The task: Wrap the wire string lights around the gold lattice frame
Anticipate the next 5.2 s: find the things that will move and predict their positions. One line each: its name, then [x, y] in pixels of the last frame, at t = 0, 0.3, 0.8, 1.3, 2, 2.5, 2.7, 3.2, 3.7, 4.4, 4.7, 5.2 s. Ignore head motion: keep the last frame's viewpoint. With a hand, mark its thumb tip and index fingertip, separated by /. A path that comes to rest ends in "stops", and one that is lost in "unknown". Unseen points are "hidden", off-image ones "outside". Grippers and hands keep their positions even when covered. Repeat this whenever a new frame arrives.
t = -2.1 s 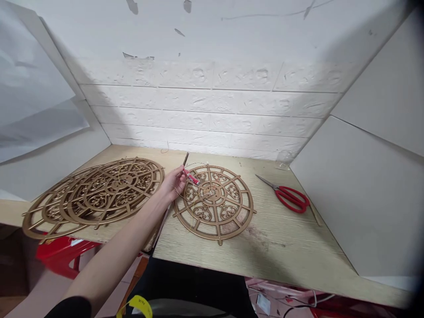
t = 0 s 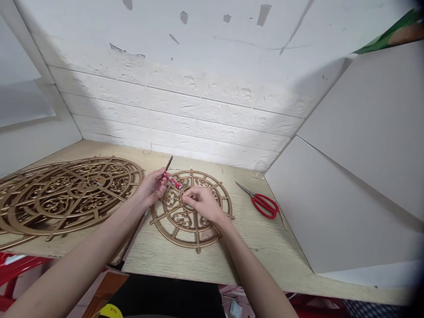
right hand: [181, 198]/[181, 201] [182, 196]/[182, 198] [183, 194]/[184, 194] [183, 194]/[181, 193] [181, 198]/[180, 197] [182, 198]/[183, 195] [184, 195]/[180, 191] [181, 194]/[182, 195] [182, 194]/[182, 195] [185, 193]/[191, 191] [183, 194]/[185, 193] [183, 193]/[185, 196]

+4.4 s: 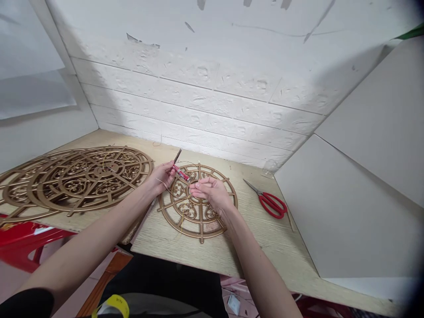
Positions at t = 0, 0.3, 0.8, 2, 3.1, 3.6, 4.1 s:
red battery: [182, 174] [183, 175] [184, 176] [183, 172] [173, 176] [183, 176] [181, 179]
thin wire string lights: [190, 185] [191, 184] [191, 184] [196, 179] [198, 181] [202, 177] [202, 180]
left hand: [174, 162]/[173, 164] [174, 163]/[174, 164] [176, 164]/[176, 166] [173, 162]/[174, 164] [181, 159]/[177, 165] [182, 162]/[181, 166] [187, 162]/[185, 167]
right hand: [193, 184]/[198, 183] [191, 185]/[193, 185] [190, 185]/[192, 188] [202, 179]/[197, 177] [197, 182]/[197, 179] [205, 177]/[204, 177] [202, 178]/[202, 181]

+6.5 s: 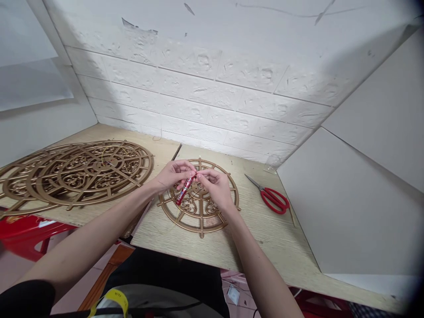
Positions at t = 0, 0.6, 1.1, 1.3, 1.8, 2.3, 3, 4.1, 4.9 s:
red battery: [185, 189] [183, 179] [183, 178] [183, 179] [184, 179] [185, 178] [185, 179] [187, 183] [169, 168]
thin wire string lights: [197, 174] [195, 178] [190, 183] [189, 185] [189, 191] [189, 190] [193, 184] [198, 175] [202, 174]
left hand: [196, 174]/[195, 173] [190, 163]/[185, 164] [187, 164]/[184, 164] [186, 164]/[184, 164] [186, 165]/[184, 165] [185, 164]/[184, 165] [187, 164]/[184, 165] [191, 167]/[188, 167] [175, 151]/[176, 151]
right hand: [196, 175]/[194, 175] [198, 179]/[193, 179] [188, 186]/[186, 184] [189, 187]/[188, 188] [186, 196]/[186, 198] [187, 195]/[188, 200] [188, 192]/[192, 194] [199, 173]/[198, 170] [223, 161]/[209, 169]

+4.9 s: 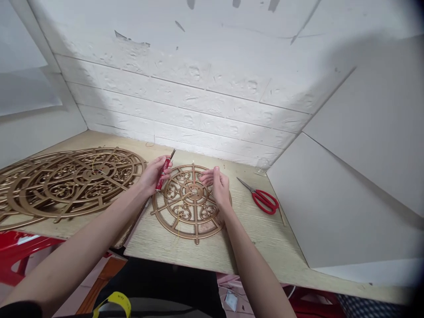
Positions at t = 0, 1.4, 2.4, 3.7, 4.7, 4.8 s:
red battery: [163, 174] [162, 176] [164, 177] [176, 180] [174, 174] [175, 173]
thin wire string lights: [195, 179] [193, 179] [185, 184] [202, 172] [207, 169] [211, 170]
left hand: [169, 157]/[169, 157] [167, 163]/[168, 161] [168, 162]/[170, 162] [187, 167]/[189, 166] [178, 161]/[181, 158] [177, 161]/[179, 157]
right hand: [216, 166]/[202, 174] [196, 181]/[195, 176] [186, 197]/[186, 197] [201, 178]/[201, 171] [207, 177]/[207, 175] [210, 180]/[209, 176]

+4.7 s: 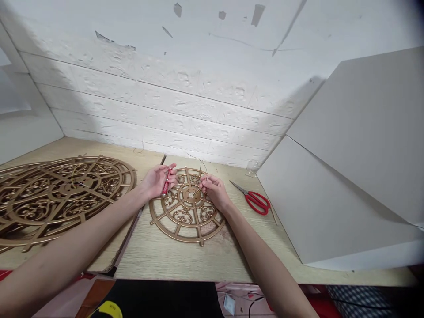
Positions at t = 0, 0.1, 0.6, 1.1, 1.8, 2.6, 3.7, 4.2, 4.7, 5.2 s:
red battery: [167, 182] [167, 180] [172, 188] [173, 194] [171, 196] hidden [182, 196] [182, 200] stops
thin wire string lights: [201, 175] [205, 175] [199, 178] [191, 185] [204, 179] [206, 184] [196, 182] [193, 186] stops
left hand: [170, 168]/[173, 164] [169, 168]/[171, 164] [178, 180]/[179, 172] [190, 182]/[191, 178] [185, 174]/[185, 180] unknown
right hand: [201, 183]/[201, 180] [204, 186]/[203, 182] [197, 183]/[195, 184] [189, 191]/[188, 194] [211, 174]/[209, 174] [232, 169]/[235, 169] [200, 181]/[200, 180] [194, 186]/[193, 186] stops

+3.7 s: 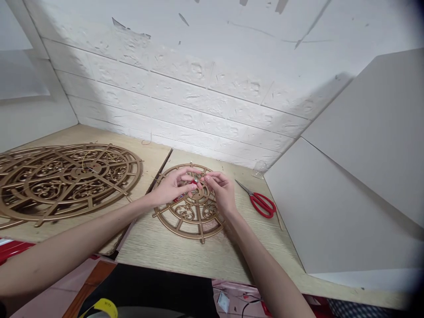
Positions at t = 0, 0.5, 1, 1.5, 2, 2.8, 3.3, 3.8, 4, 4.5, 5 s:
red battery: [186, 190] [186, 194] [185, 194] [186, 194] [177, 176] [169, 171] stops
thin wire string lights: [201, 178] [198, 181] [198, 182] [198, 183] [199, 174] [189, 169] [198, 177] stops
left hand: [198, 188]/[202, 173] [196, 191]/[203, 177] [197, 190]/[199, 181] [198, 189]/[197, 184] [184, 162]/[179, 159] [172, 155]/[165, 155] stops
right hand: [205, 176]/[205, 176] [198, 181]/[198, 181] [198, 183]/[198, 183] [198, 184]/[198, 183] [213, 173]/[208, 175] [199, 181]/[198, 182] [216, 173]/[215, 175] [240, 170]/[244, 166] [243, 173]/[253, 166] [252, 165]/[255, 166] [250, 165]/[255, 165]

